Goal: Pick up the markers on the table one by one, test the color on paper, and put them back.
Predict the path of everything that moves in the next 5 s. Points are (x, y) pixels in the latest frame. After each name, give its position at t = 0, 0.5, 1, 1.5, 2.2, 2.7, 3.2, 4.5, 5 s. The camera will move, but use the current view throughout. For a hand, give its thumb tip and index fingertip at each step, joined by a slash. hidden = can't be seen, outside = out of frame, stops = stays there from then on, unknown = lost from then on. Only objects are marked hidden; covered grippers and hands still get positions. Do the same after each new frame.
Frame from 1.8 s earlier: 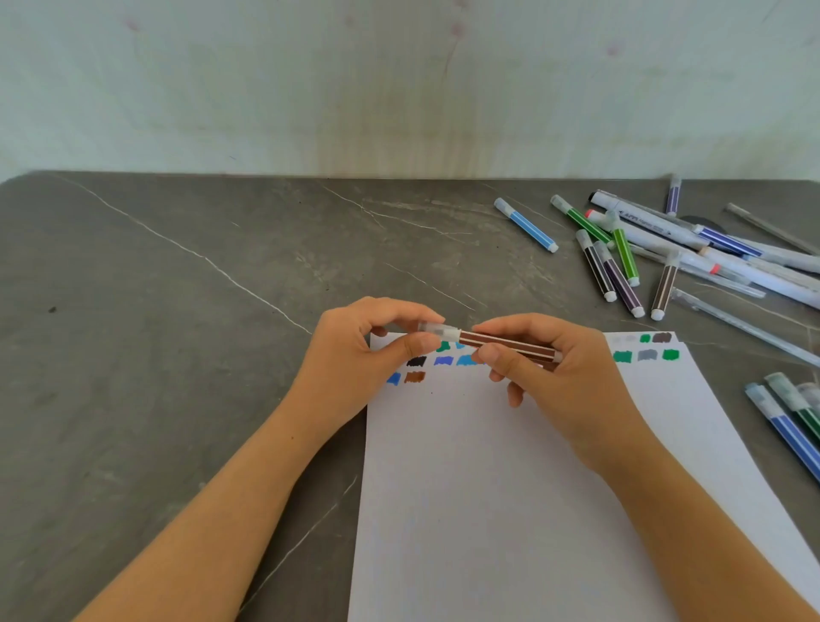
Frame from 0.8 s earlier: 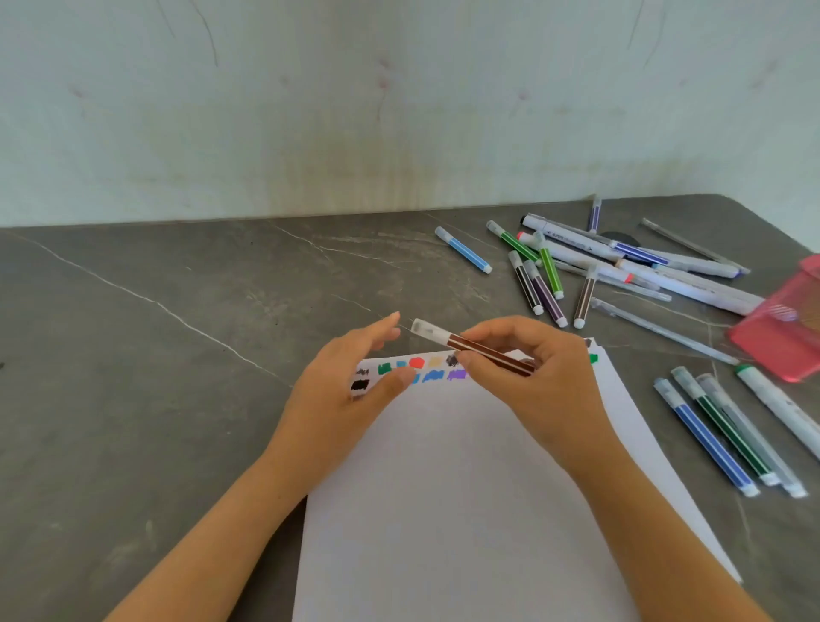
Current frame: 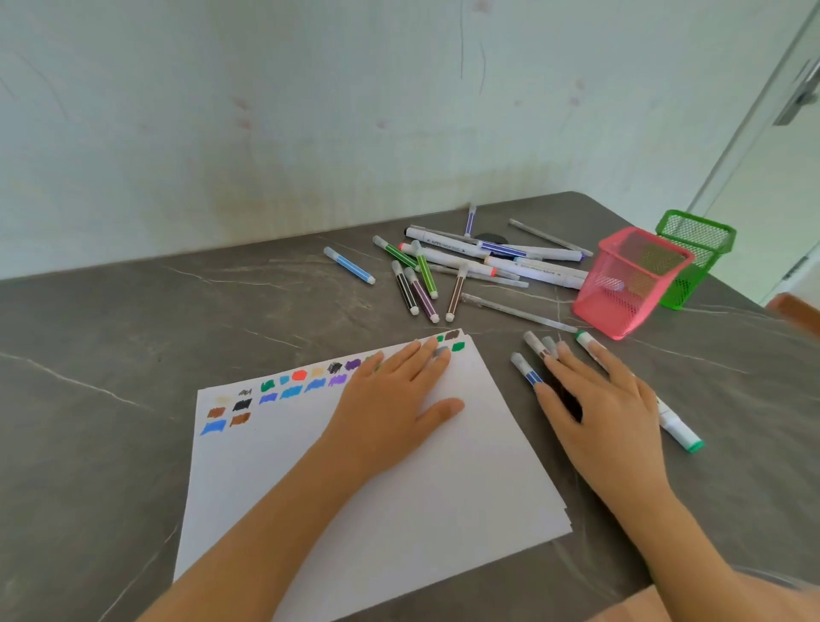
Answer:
purple striped marker: (422, 295) (422, 295) (422, 295) (419, 291) (392, 327) (356, 363) (355, 364) (310, 384) (311, 385)
clear cap of purple marker: (410, 273) (410, 273) (410, 273) (410, 273) (359, 344) (318, 392) (317, 391) (274, 375) (273, 375)
left hand: (459, 393)/(450, 337) (455, 390)/(447, 337) (400, 345)/(385, 330) (390, 337)/(380, 303) (356, 338)/(329, 295) (324, 379)/(313, 382) (313, 380)/(311, 387) (266, 379)/(266, 361) (267, 380)/(266, 360)
right hand: (544, 393)/(548, 358) (535, 391)/(543, 357) (433, 308)/(432, 286) (419, 299)/(418, 296) (409, 314)/(417, 294) (342, 365)/(345, 349) (336, 365)/(339, 361) (273, 403)/(273, 400) (271, 401)/(274, 398)

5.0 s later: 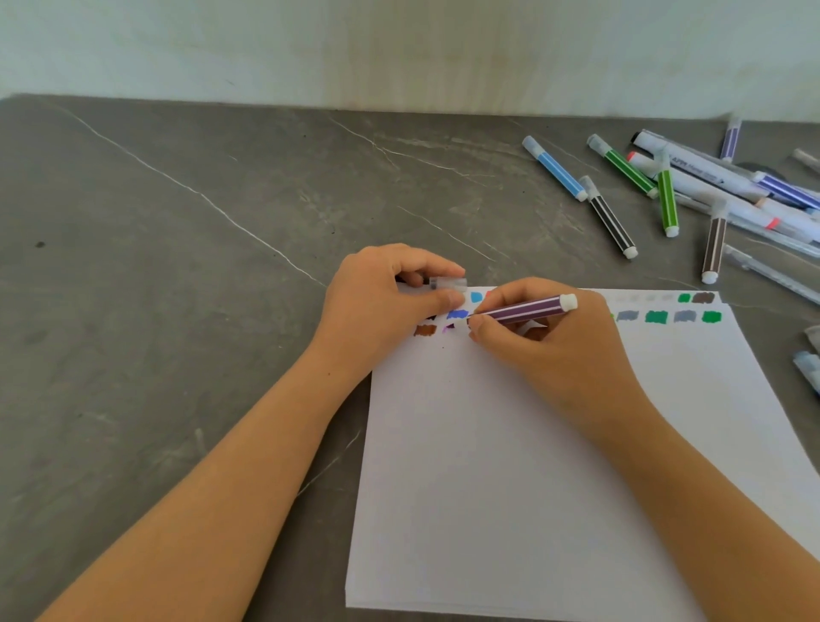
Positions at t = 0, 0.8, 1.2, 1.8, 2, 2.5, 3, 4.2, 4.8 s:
purple striped marker: (516, 313) (523, 316) (529, 312) (532, 314) (535, 313) (582, 270) (550, 294) (579, 314) outside
clear cap of purple marker: (448, 283) (449, 287) (449, 287) (450, 286) (450, 286) (458, 269) (476, 285) (508, 295) (703, 348)
left hand: (461, 292)/(465, 265) (463, 291)/(462, 268) (463, 290)/(462, 266) (460, 291)/(462, 267) (461, 292)/(462, 266) (467, 275)/(472, 247) (497, 293)/(496, 261) (512, 296)/(505, 269) (687, 355)/(678, 300)
right hand: (470, 320)/(477, 318) (474, 321)/(480, 318) (480, 315)/(488, 313) (484, 318)/(490, 317) (487, 316)/(494, 315) (561, 264)/(539, 256) (525, 300)/(517, 281) (544, 316)/(527, 299) (734, 400)/(722, 390)

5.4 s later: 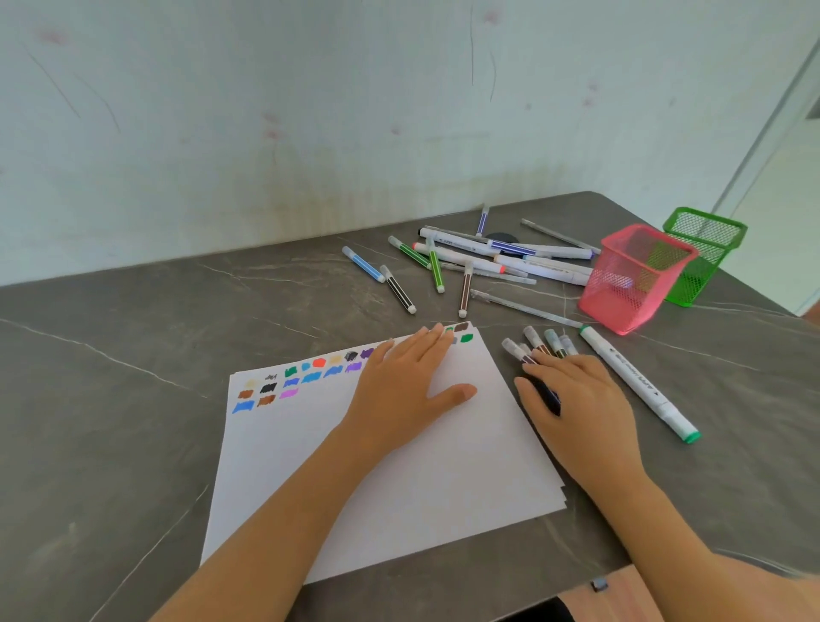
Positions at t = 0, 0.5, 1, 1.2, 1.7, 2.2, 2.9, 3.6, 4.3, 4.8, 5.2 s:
dark brown striped marker: (465, 291) (465, 291) (465, 291) (465, 291) (463, 284) (410, 319) (358, 342) (379, 330) (346, 352) (341, 358) (339, 362)
clear cap of dark brown marker: (468, 269) (468, 269) (468, 269) (468, 269) (453, 269) (380, 310) (322, 368) (311, 365) (285, 358) stops
left hand: (470, 380)/(451, 323) (463, 376)/(447, 325) (459, 370)/(449, 324) (455, 369)/(449, 326) (454, 371)/(450, 327) (380, 322)/(370, 282) (325, 366)/(321, 355) (313, 363)/(311, 355) (283, 356)/(282, 352) stops
right hand: (523, 388)/(528, 370) (511, 384)/(514, 363) (461, 305)/(458, 283) (451, 294)/(454, 283) (454, 290)/(458, 295) (412, 326)/(404, 299) (342, 345)/(340, 340) (368, 325)/(360, 329) (325, 354)/(320, 352) (321, 366)/(318, 365) (318, 369)/(313, 370)

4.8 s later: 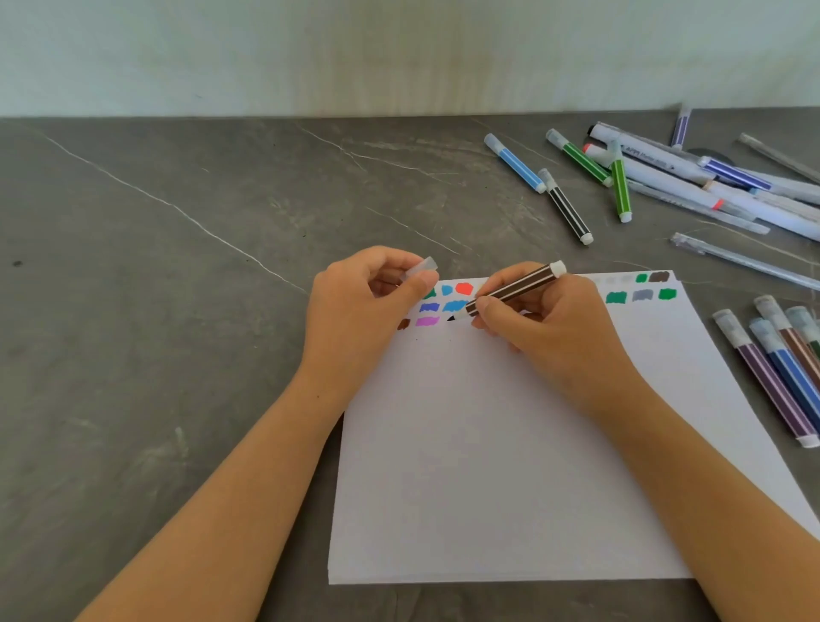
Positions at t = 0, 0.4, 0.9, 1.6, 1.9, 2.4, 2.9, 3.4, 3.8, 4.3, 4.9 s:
dark brown striped marker: (510, 291) (506, 296) (511, 294) (519, 292) (522, 291) (522, 293) (525, 292) (566, 256) (542, 264) (514, 283) (517, 300)
clear cap of dark brown marker: (420, 269) (421, 269) (422, 269) (421, 270) (422, 270) (421, 271) (421, 271) (430, 275) (439, 282) (444, 282) (447, 300)
left hand: (429, 264)/(428, 261) (430, 263)/(425, 259) (431, 264)/(426, 260) (429, 267)/(427, 262) (430, 266)/(427, 262) (430, 266)/(425, 263) (429, 265)/(423, 262) (438, 278)/(436, 262) (453, 288)/(450, 263) (461, 287)/(464, 261) (466, 301)/(478, 296)
right hand: (479, 296)/(478, 294) (474, 299)/(472, 300) (477, 298)/(478, 298) (484, 296)/(482, 297) (488, 294)/(485, 296) (488, 298)/(487, 300) (491, 296)/(487, 301) (544, 250)/(524, 250) (531, 255)/(521, 255) (504, 283)/(499, 270) (491, 309)/(483, 283)

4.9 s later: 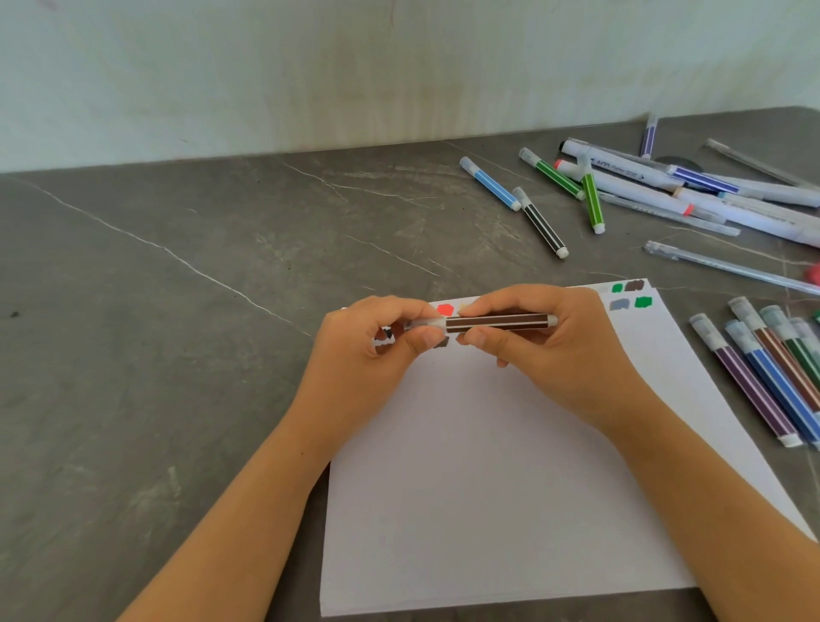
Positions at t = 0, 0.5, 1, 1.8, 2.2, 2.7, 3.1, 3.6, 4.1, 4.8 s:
dark brown striped marker: (487, 323) (478, 329) (482, 319) (757, 325) (783, 354) (758, 362) (755, 368) stops
black striped marker: (541, 223) (541, 223) (541, 223) (541, 223) (541, 223) (541, 223) (541, 223) (541, 223) (535, 224) (560, 272)
clear cap of dark brown marker: (424, 324) (422, 334) (421, 310) (707, 285) (720, 317) (717, 321) stops
clear cap of black marker: (521, 197) (521, 197) (521, 197) (521, 197) (521, 197) (521, 197) (521, 197) (521, 197) (515, 202) (500, 278)
left hand: (441, 325)/(452, 319) (436, 327)/(447, 332) (438, 314)/(436, 287) (650, 363)/(633, 286) (658, 357)/(645, 284) (656, 357)/(647, 284) (630, 332)/(616, 275) (542, 278)/(518, 231) (540, 271)/(512, 225) (527, 277)/(507, 266)
right hand: (467, 331)/(458, 306) (458, 339)/(457, 314) (474, 324)/(464, 301) (737, 334)/(741, 303) (768, 360)/(765, 331) (731, 362)/(736, 339) (715, 329)/(708, 311) (558, 250)/(559, 215) (549, 226)/(544, 223) (588, 272)/(604, 242)

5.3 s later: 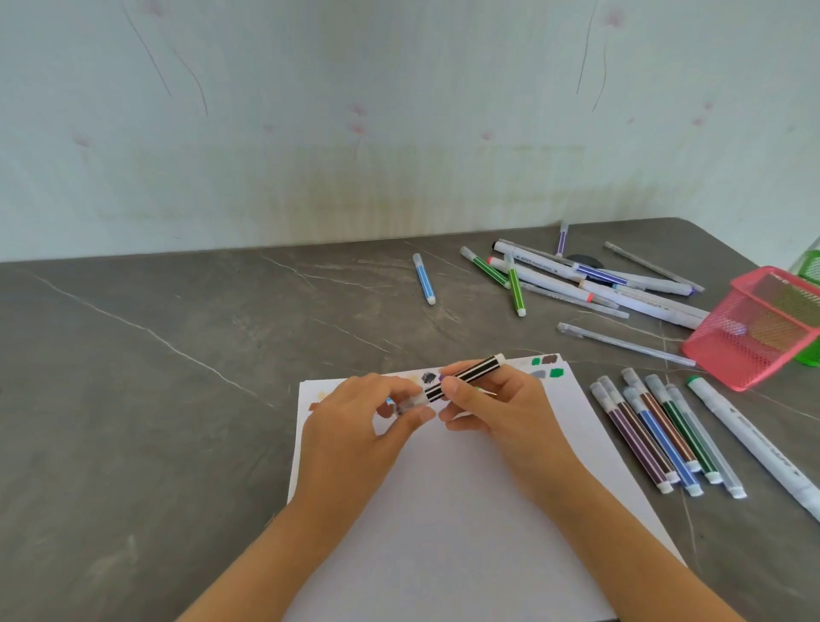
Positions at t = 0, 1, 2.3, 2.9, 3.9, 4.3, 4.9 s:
clear cap of black marker: (411, 403) (369, 394) (371, 397) (371, 396) (371, 396) (371, 396) (378, 392)
left hand: (433, 405)/(422, 391) (384, 401)/(382, 382) (385, 403)/(385, 383) (386, 403)/(385, 383) (386, 402)/(386, 382) stops
right hand: (444, 383)/(439, 373) (435, 385)/(426, 384) (435, 386)/(426, 388) (438, 386)/(429, 390) (429, 392)/(422, 391) (442, 385)/(434, 390) (447, 368)/(446, 367)

